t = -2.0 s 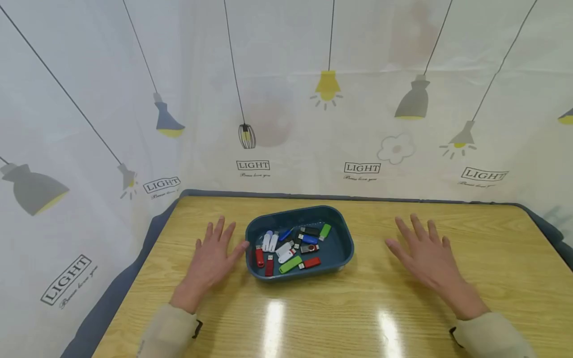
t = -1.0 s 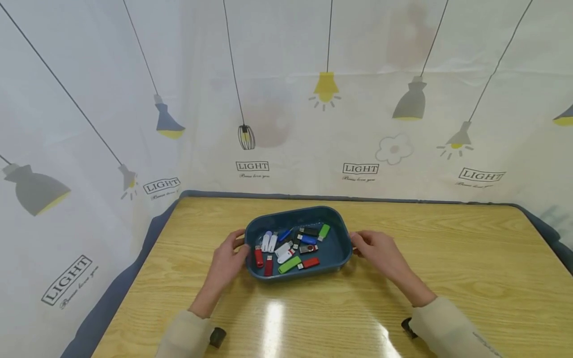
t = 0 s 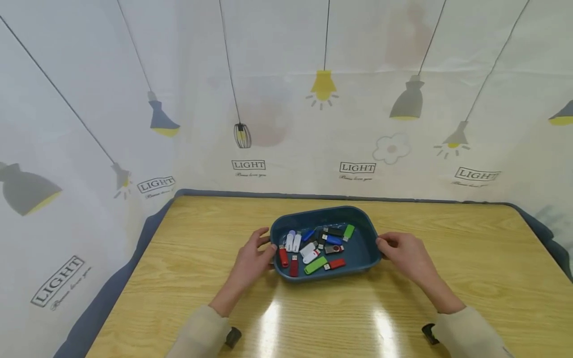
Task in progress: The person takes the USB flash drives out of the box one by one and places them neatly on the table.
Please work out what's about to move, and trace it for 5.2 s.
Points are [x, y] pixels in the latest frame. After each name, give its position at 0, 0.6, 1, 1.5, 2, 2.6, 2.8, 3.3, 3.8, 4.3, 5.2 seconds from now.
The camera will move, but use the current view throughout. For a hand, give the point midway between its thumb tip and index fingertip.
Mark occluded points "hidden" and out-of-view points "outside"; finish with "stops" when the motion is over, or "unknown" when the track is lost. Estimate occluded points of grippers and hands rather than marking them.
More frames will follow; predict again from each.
silver and dark red swivel USB drive: [334, 250] [334, 250] [334, 250] [334, 250] [335, 249] [345, 241] [367, 235] [404, 251] [401, 258] [403, 257] [419, 260]
right hand: [372, 238] [376, 226] [346, 232] [330, 245] [333, 249] [339, 242] [359, 236] [394, 252] [394, 256] [394, 251] [411, 261]

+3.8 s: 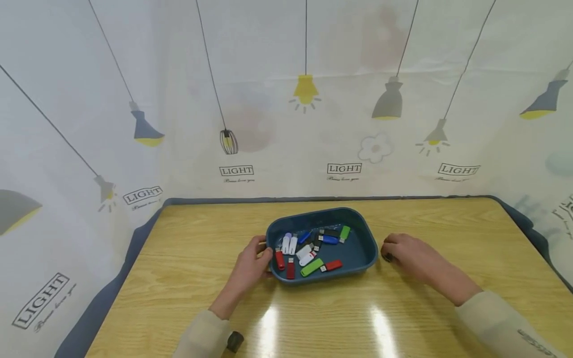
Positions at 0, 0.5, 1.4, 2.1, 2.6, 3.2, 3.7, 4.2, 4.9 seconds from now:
silver and dark red swivel USB drive: [388, 255] [390, 253] [404, 256] [405, 261] stops
blue USB drive: [329, 240] [329, 240] [329, 240] [329, 240] [329, 240] [329, 240] [329, 239] [329, 239] [341, 230]
right hand: [383, 253] [383, 248] [400, 258] [398, 249] [360, 223] [325, 233] [324, 235] [326, 235] [336, 230]

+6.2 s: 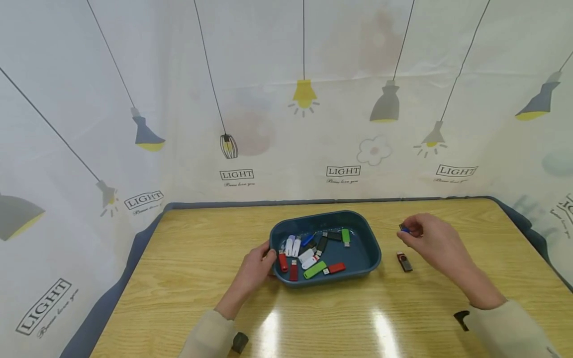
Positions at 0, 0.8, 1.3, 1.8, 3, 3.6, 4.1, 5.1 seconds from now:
blue USB drive: [406, 229] [416, 251] [416, 255] [416, 256] hidden [418, 262] stops
right hand: [395, 232] [409, 251] [409, 258] [409, 258] [335, 242] [323, 250] [324, 258] [328, 265]

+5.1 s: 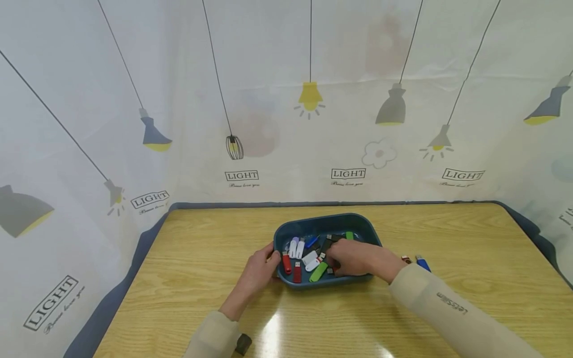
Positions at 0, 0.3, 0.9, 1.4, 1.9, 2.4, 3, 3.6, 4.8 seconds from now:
red USB drive: [335, 266] [338, 261] [348, 254] [386, 236] [429, 241] [440, 259] [438, 260] hidden [439, 265]
right hand: [332, 268] [334, 262] [341, 255] [375, 239] [416, 242] [430, 253] [432, 258] [396, 220] [340, 235]

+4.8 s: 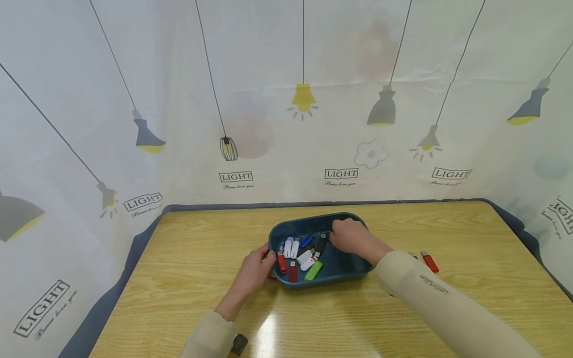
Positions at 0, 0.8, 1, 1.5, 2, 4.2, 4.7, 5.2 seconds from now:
green USB drive: hidden hidden hidden hidden [347, 231] hidden [449, 264] [459, 268]
right hand: [334, 234] [340, 240] [340, 241] [341, 242] [349, 235] unknown

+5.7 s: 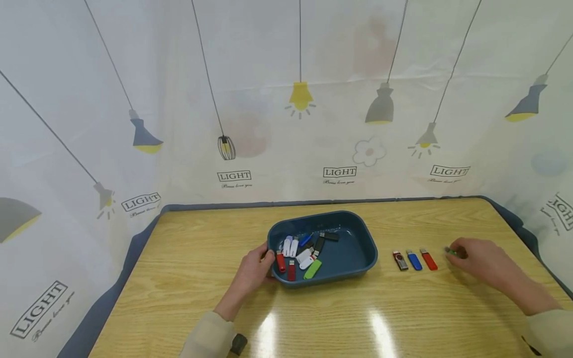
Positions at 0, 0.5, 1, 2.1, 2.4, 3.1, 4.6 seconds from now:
green USB drive: [454, 252] [445, 252] [441, 253] stops
right hand: [442, 252] [436, 251] [437, 257] [362, 220] [336, 223] [323, 230] [325, 232]

